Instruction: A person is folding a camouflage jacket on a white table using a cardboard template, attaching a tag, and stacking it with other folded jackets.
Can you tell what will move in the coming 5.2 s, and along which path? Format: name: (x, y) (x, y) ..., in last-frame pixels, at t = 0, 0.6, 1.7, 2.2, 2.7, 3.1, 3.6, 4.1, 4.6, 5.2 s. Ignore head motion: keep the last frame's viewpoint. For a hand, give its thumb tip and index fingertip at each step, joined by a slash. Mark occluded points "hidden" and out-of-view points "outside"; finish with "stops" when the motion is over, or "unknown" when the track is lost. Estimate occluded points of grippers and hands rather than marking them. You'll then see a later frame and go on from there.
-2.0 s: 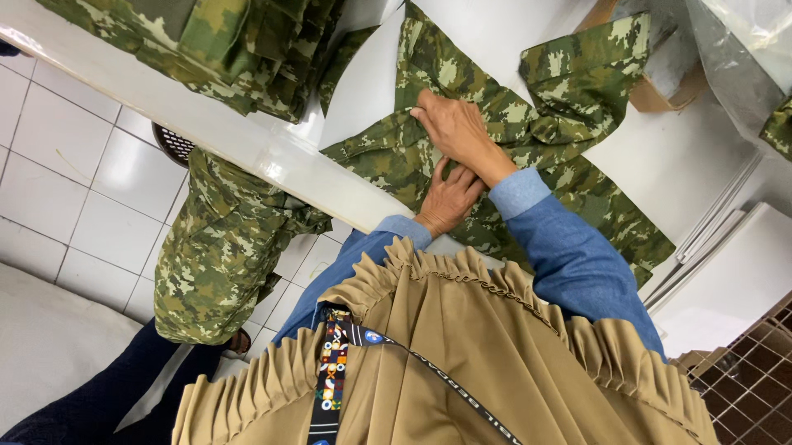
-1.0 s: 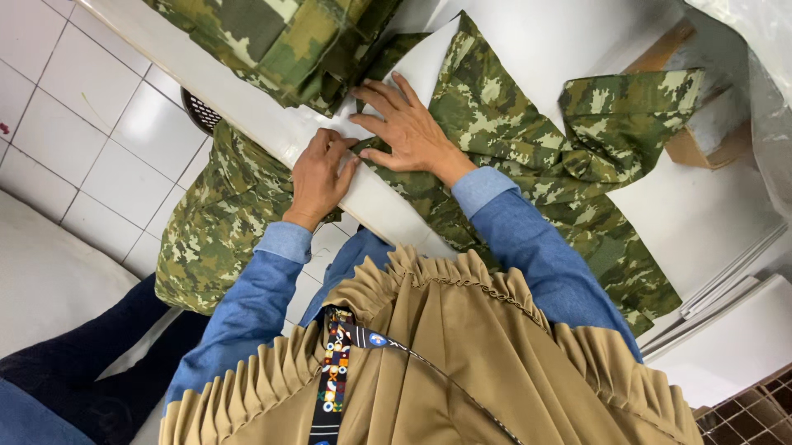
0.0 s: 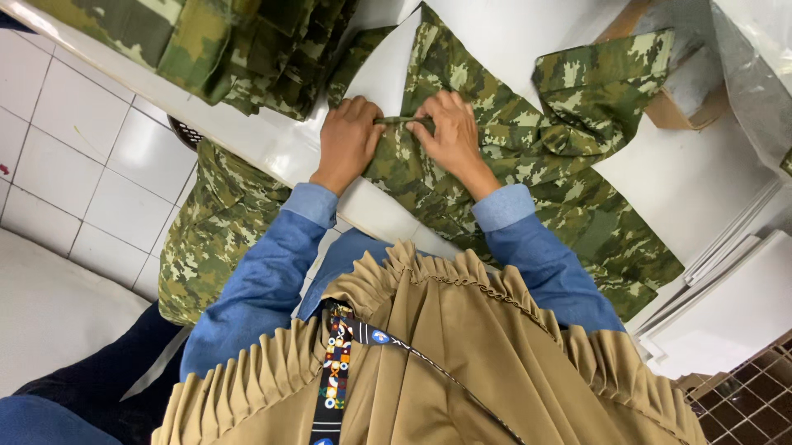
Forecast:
camouflage jacket: (510, 167) (515, 169) (514, 195) (507, 196) (511, 193) (509, 184) (519, 175) (520, 165) (535, 173) (532, 186)
small clear plastic clip: hidden hidden hidden hidden hidden hidden (401, 119) (426, 122) (399, 112) (394, 106)
left hand: (388, 133)/(380, 119) (409, 99)/(398, 93) (404, 111)/(400, 107) (401, 114)/(397, 111) (401, 111)/(397, 106) (394, 111)/(389, 104) (399, 116)/(398, 107) (402, 115)/(399, 108) (401, 116)/(401, 110) (396, 117)/(389, 104)
right hand: (402, 130)/(416, 116) (407, 113)/(416, 113) (748, 173)/(765, 156) (725, 117)/(767, 102) (773, 173)/(786, 174) (734, 160)/(742, 161) (412, 135)/(397, 128) (431, 131)/(433, 130) (410, 130)/(412, 132) (408, 125)/(410, 123)

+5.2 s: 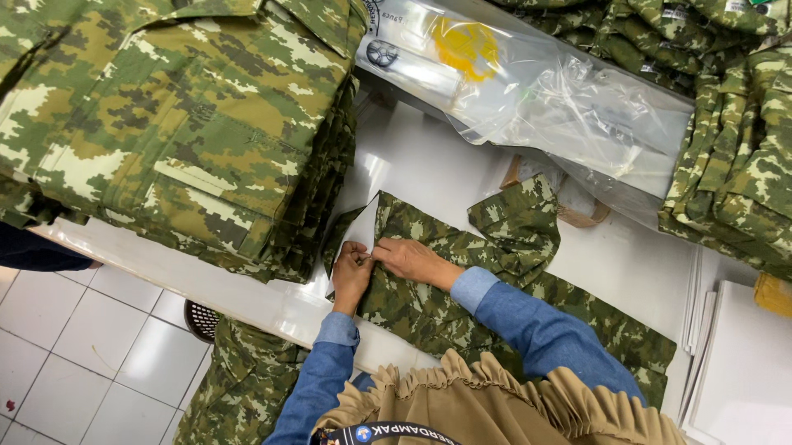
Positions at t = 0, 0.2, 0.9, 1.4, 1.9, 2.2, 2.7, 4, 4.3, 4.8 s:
camouflage jacket: (495, 290) (493, 277) (465, 294) (445, 290) (442, 310) (439, 316) (483, 311) (494, 308) (502, 307) (525, 316)
left hand: (373, 264)/(366, 256) (371, 265)/(365, 257) (373, 264)/(368, 259) (367, 266)/(361, 258) (364, 263)/(363, 260) (367, 266)/(362, 259) (454, 315)/(446, 285) (465, 322)/(467, 325) (437, 271)/(454, 294) (440, 280)/(434, 282)
right hand: (382, 266)/(383, 264) (388, 265)/(387, 264) (372, 265)/(379, 265) (373, 251)/(373, 253) (382, 255)/(377, 261) (381, 276)/(373, 266) (502, 290)/(521, 262) (589, 245)/(592, 228) (661, 394)/(633, 389) (671, 374)/(664, 371)

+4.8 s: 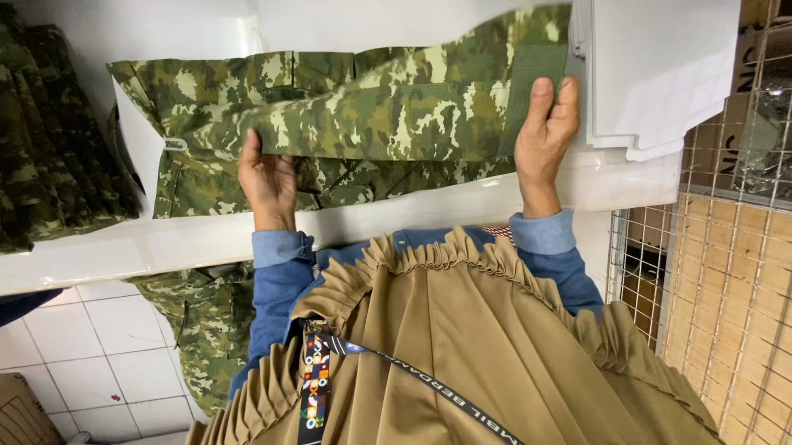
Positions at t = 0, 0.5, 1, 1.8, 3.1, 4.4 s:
camouflage jacket: (359, 124) (351, 130) (346, 134) (349, 132) (331, 136) (221, 147)
left hand: (250, 138)/(265, 142) (263, 142)/(273, 135) (280, 181)/(249, 174) (443, 208)/(424, 200) (368, 189)/(357, 142) (290, 229)/(291, 231)
right hand: (529, 96)/(527, 96) (503, 117)/(505, 130) (488, 129)/(496, 139) (423, 95)/(431, 77) (411, 93)/(424, 35) (301, 86)/(319, 107)

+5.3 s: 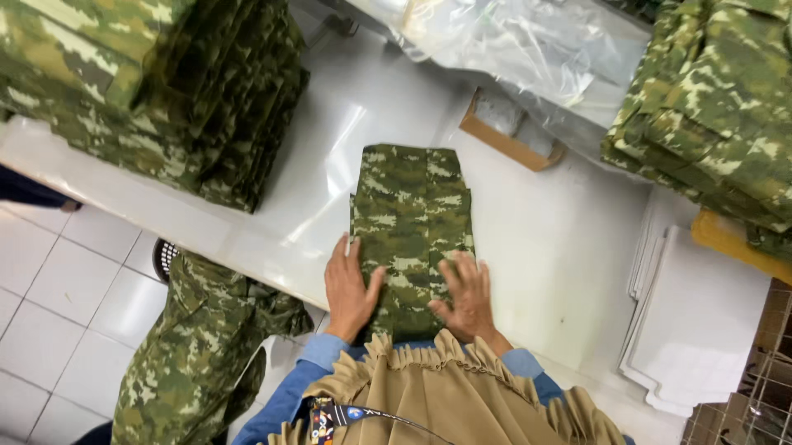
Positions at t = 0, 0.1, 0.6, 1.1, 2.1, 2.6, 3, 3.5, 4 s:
camouflage jacket: (411, 241) (413, 231) (418, 225) (415, 227) (429, 243) (423, 244) (425, 242) stops
white cardboard template: hidden hidden hidden hidden (407, 177) (423, 179) stops
left hand: (382, 272)/(359, 244) (402, 269)/(392, 236) (399, 250)/(400, 228) (383, 216)/(359, 218) (413, 223)/(414, 206) (401, 199)/(378, 203) (407, 229)/(387, 217) (397, 198)/(384, 204) (363, 193)/(367, 188)
right hand: (429, 306)/(441, 263) (400, 327)/(393, 280) (418, 327)/(399, 276) (403, 213)/(411, 174) (395, 190)/(395, 187) (414, 219)/(429, 212) (421, 191)/(427, 206) (418, 189)/(437, 203) (443, 196)/(455, 194)

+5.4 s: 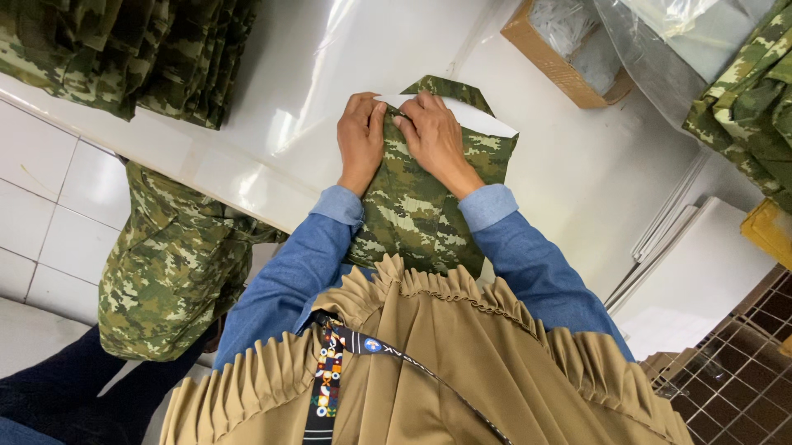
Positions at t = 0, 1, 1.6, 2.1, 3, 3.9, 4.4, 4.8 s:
camouflage jacket: (427, 192) (424, 199) (425, 193) (424, 196) (417, 197) (412, 197) (411, 195) (420, 200)
white cardboard template: (464, 115) (482, 124) (474, 122) (446, 116) (485, 129) (420, 116) (417, 113) (466, 128)
small clear plastic clip: hidden hidden hidden hidden (406, 102) (385, 104) (384, 100) (384, 109)
left hand: (379, 106)/(385, 116) (389, 139)/(384, 116) (384, 126)/(376, 123) (385, 116)/(383, 122) (389, 113)/(383, 119) (386, 112)/(382, 121) stops
right hand: (397, 125)/(403, 125) (392, 118)/(402, 119) (384, 114)/(397, 115) (558, 51)/(570, 33) (417, 104)/(414, 99) (376, 96)/(383, 97) (381, 96)/(383, 92) (389, 107)/(391, 111)

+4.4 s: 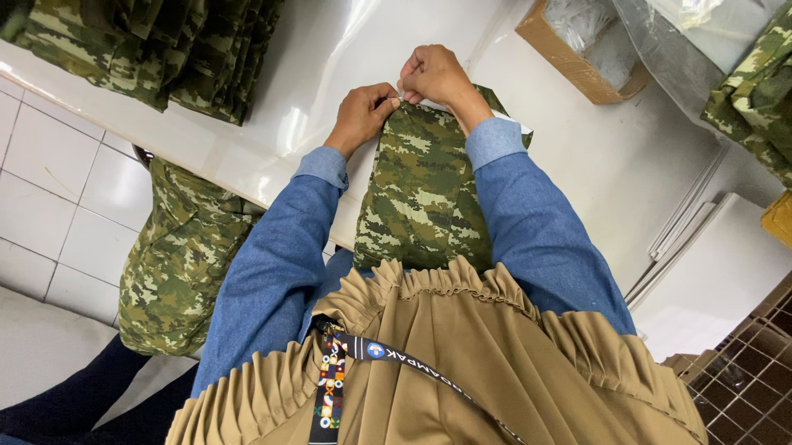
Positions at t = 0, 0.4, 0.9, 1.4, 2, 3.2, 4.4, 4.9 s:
camouflage jacket: (427, 185) (436, 190) (456, 195) (460, 191) (452, 197) (445, 192) (453, 187) (454, 190)
white cardboard template: (433, 104) (482, 118) (444, 104) (439, 104) (437, 105) (426, 106) (432, 108) (434, 107)
small clear plastic clip: (401, 91) (400, 101) (400, 112) stops
left hand: (403, 102)/(398, 111) (402, 98)/(392, 113) (530, 135)/(530, 125) (508, 139)/(517, 125) (505, 147)/(510, 113) (511, 139)/(504, 137) (514, 135)/(506, 138) (514, 133)/(504, 131)
right hand: (398, 87)/(400, 83) (406, 97)/(408, 101) (517, 143)/(520, 145) (510, 140)/(520, 141) (519, 139)/(527, 147) (559, 12)/(562, 11) (517, 114)/(517, 107) (517, 121)/(514, 129)

